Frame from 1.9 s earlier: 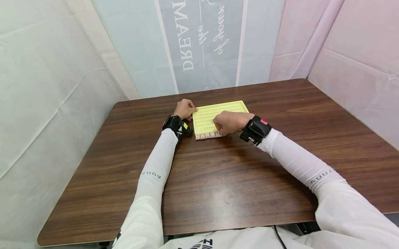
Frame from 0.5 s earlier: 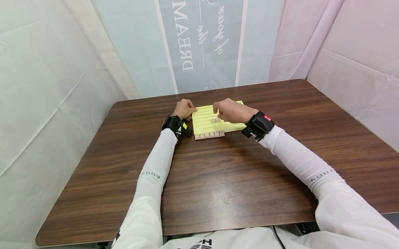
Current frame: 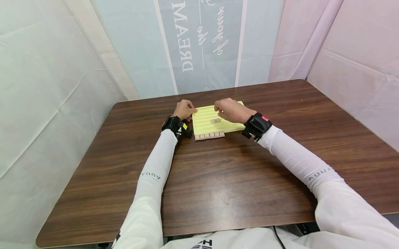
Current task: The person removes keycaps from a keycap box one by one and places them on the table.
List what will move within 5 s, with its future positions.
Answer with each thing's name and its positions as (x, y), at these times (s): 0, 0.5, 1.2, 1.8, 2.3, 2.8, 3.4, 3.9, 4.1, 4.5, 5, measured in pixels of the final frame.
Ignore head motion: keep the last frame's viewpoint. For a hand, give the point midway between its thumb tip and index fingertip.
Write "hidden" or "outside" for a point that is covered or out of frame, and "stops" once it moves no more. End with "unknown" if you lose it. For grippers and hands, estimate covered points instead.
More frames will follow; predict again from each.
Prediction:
right hand: (220, 112) (219, 116) (217, 120) (221, 121) (222, 120) (222, 120) (222, 120) (221, 120) (221, 119) (223, 119) (225, 119)

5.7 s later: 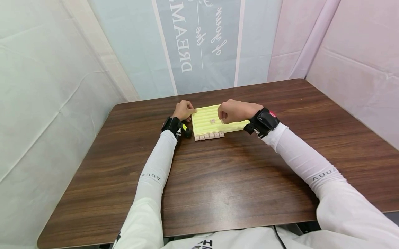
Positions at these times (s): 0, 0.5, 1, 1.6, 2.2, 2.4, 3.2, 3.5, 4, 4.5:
small pink keycap: (221, 121) (223, 126) (224, 130) (224, 132) stops
right hand: (225, 122) (228, 127) (232, 127) (232, 128) (232, 130) (231, 131) (231, 132) (231, 132) (231, 128) (230, 126)

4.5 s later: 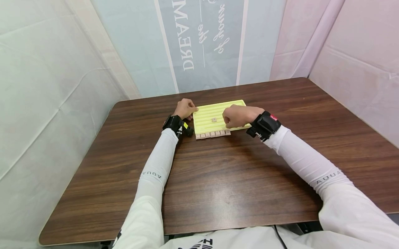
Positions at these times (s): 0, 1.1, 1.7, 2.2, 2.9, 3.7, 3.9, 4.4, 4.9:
right hand: (233, 126) (224, 116) (219, 115) (216, 117) (217, 120) (219, 119) (219, 119) (218, 115) (218, 114)

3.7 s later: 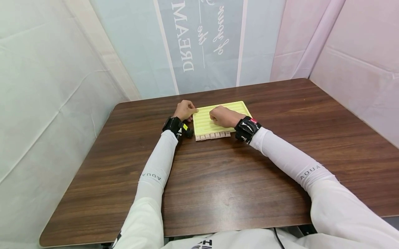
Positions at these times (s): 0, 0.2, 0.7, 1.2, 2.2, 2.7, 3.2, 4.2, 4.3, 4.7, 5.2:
small pink keycap: (213, 121) (213, 121) (214, 116) (215, 115) (227, 120) (230, 126) (231, 130) (231, 132) stops
right hand: (218, 120) (218, 120) (217, 116) (217, 115) (232, 120) (235, 126) (236, 130) (237, 131) stops

